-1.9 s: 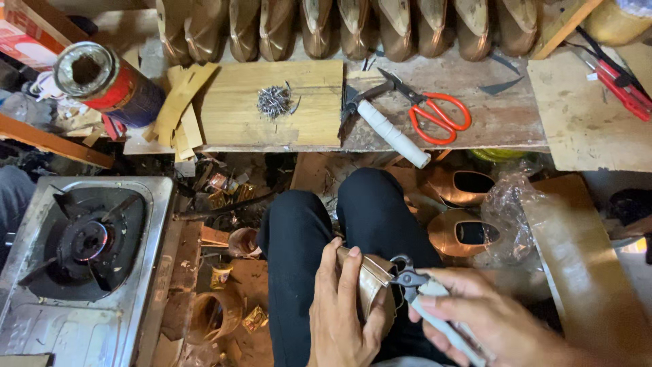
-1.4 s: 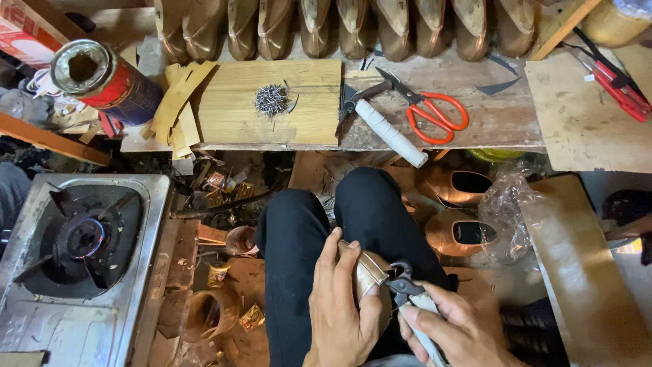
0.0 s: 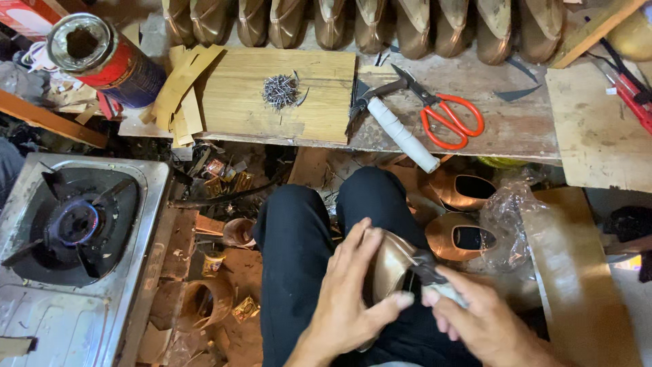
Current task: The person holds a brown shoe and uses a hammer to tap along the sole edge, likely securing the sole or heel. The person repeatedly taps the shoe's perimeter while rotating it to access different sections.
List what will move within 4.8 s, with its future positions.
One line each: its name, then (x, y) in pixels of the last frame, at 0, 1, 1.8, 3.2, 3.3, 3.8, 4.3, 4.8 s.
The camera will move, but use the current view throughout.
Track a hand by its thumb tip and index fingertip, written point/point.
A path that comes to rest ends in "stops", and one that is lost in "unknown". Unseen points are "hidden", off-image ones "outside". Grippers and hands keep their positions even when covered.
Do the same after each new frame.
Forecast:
brown shoe on a last: (387, 275) (301, 215) (33, 150) (316, 216) (317, 213) (320, 210) (312, 218) (317, 210)
white-handled pincers: (440, 285) (422, 241) (382, 231) (350, 258) (346, 251) (348, 241) (348, 261) (363, 230)
left hand: (399, 300)/(372, 234) (291, 261)/(296, 227) (73, 188)/outside (309, 235)/(304, 202) (308, 236)/(305, 204) (308, 233)/(310, 203) (311, 229)/(316, 196) (315, 219)/(317, 189)
right hand: (431, 295)/(422, 279) (416, 244)/(407, 229) (367, 227)/(366, 215) (351, 265)/(343, 256) (347, 260)/(340, 246) (352, 259)/(344, 237) (344, 267)/(337, 261) (361, 244)/(358, 219)

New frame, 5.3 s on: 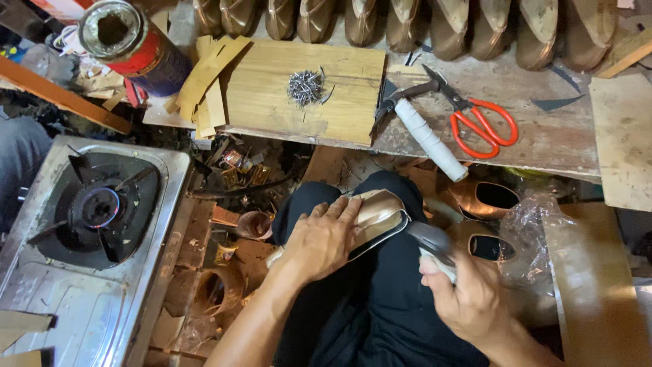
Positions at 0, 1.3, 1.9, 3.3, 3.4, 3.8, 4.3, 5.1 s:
brown shoe on a last: (361, 224) (358, 240) stops
white-handled pincers: (436, 257) (360, 291) (372, 288) (362, 294) (358, 296) (352, 298) (357, 304) (372, 278)
left hand: (354, 232)/(353, 197) (319, 280)/(318, 253) (338, 261)/(340, 232) (321, 289)/(321, 233) (323, 294)/(323, 239) (318, 295)/(324, 241) (324, 267)/(325, 239) (329, 284)/(324, 230)
right hand: (419, 257)/(426, 238) (366, 305)/(354, 274) (373, 303)/(372, 296) (365, 304)/(354, 281) (362, 309)/(351, 289) (352, 307)/(351, 289) (359, 317)/(351, 294) (368, 287)/(371, 279)

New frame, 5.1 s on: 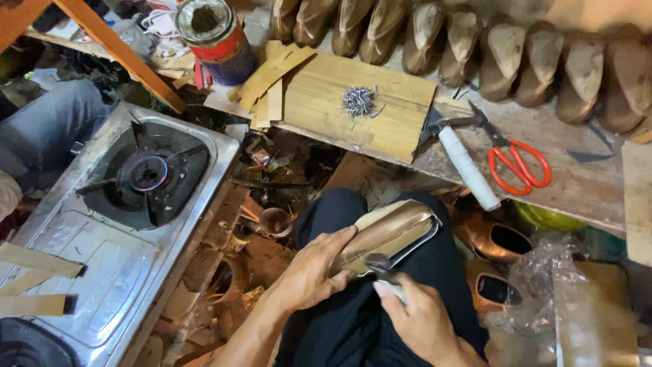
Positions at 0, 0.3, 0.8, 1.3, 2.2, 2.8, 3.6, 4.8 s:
brown shoe on a last: (379, 241) (380, 236) (383, 238) (381, 242) (387, 237) (374, 247) (380, 250) (395, 240)
white-handled pincers: (387, 280) (382, 277) (365, 284) (371, 302) (393, 308) (372, 296) (379, 298) (388, 292)
left hand: (346, 277)/(351, 226) (350, 276)/(355, 224) (344, 280)/(354, 227) (343, 286)/(351, 233) (353, 259)/(347, 226) (342, 284)/(353, 248) (360, 275)/(367, 243) (375, 257)/(382, 223)
right hand: (382, 287)/(385, 281) (380, 287)/(389, 287) (372, 303)/(382, 294) (372, 308)/(383, 308) (383, 320)/(378, 292) (371, 310)/(373, 280) (380, 305)/(369, 287) (387, 293)/(376, 283)

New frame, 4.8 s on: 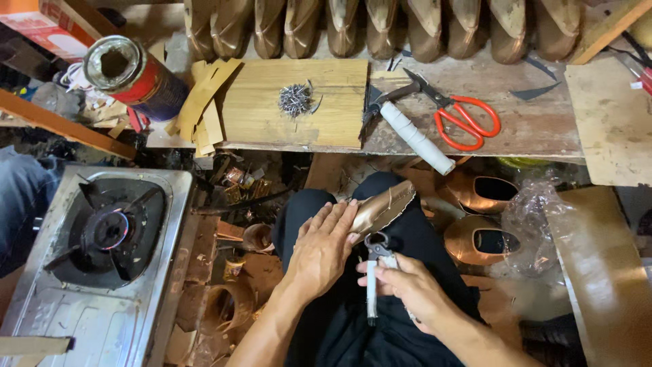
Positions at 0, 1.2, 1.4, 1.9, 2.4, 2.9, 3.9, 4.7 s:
brown shoe on a last: (369, 215) (370, 206) (368, 201) (371, 201) (356, 208) (364, 229) (352, 215) (353, 216)
white-handled pincers: (379, 267) (434, 241) (400, 227) (392, 210) (395, 209) (383, 290) (369, 266) (369, 237)
left hand: (354, 238)/(352, 201) (361, 223)/(362, 180) (360, 216)/(360, 177) (366, 207)/(367, 170) (312, 237)/(309, 215) (342, 283)/(337, 245) (311, 258)/(315, 247) (308, 253)/(312, 240)
right hand: (378, 269)/(367, 261) (418, 233)/(414, 215) (392, 234)/(392, 235) (393, 222)/(400, 223) (393, 219)/(400, 222) (387, 299)/(371, 284) (368, 280)/(362, 259) (374, 249)/(377, 241)

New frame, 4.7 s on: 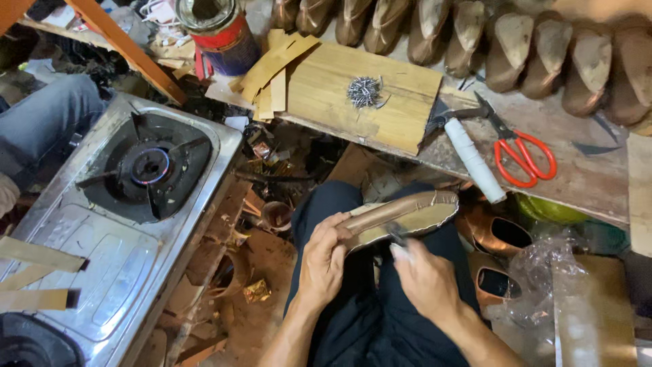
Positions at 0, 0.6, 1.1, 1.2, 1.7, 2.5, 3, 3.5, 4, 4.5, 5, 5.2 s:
brown shoe on a last: (393, 220) (393, 217) (393, 211) (393, 211) (400, 208) (438, 313) (442, 315) (445, 321) (432, 319) (432, 320) (436, 326) (434, 332)
white-handled pincers: (400, 245) (414, 225) (427, 237) (458, 232) (454, 223) (460, 284) (463, 286) (478, 287) (456, 289) (446, 288) (449, 291) (454, 295)
left hand: (338, 243)/(347, 232) (364, 248)/(343, 203) (364, 245)/(345, 204) (363, 245)/(342, 204) (369, 245)/(348, 202) (444, 285)/(434, 226) (453, 286)/(452, 238) (456, 274)/(454, 238) (439, 264)/(441, 241) (438, 255)/(440, 240) (440, 260)/(443, 248) (438, 266)/(439, 251)
right hand: (403, 258)/(406, 251) (414, 243)/(422, 245) (419, 245)/(416, 245) (449, 227)/(439, 222) (446, 232)/(446, 237) (470, 304)/(457, 276) (467, 308)/(465, 260) (493, 310)/(480, 264) (455, 303)/(456, 268) (442, 302)/(453, 263) (449, 308)/(457, 266) (451, 305)/(455, 268)

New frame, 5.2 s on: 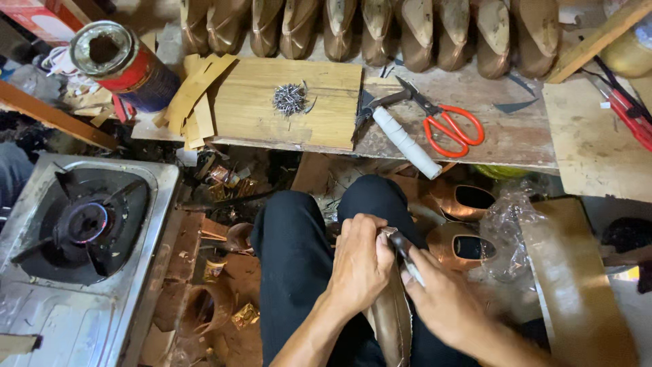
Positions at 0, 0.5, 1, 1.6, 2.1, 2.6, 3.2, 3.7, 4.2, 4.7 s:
brown shoe on a last: (390, 303) (390, 310) (389, 309) (386, 284) (359, 269) (326, 236) (328, 247) (329, 251) (326, 248) (331, 260)
white-handled pincers: (409, 262) (398, 268) (395, 263) (417, 265) (381, 261) (353, 261) (343, 276) (347, 291) (337, 287) (352, 307)
left hand: (382, 238)/(381, 223) (381, 239)/(384, 230) (368, 238)/(377, 229) (350, 216)/(366, 224) (319, 225)/(334, 220) (318, 256)/(314, 230) (312, 264)/(302, 236) (316, 273)/(309, 246) (312, 264)/(306, 241) (326, 290)/(320, 260)
right hand: (408, 272)/(404, 236) (405, 289)/(405, 246) (402, 277)/(408, 268) (411, 270)/(412, 257) (382, 276)/(383, 269) (373, 281)/(351, 238) (358, 307)/(338, 256) (353, 320)/(344, 293) (342, 292)/(338, 259) (356, 327)/(347, 286)

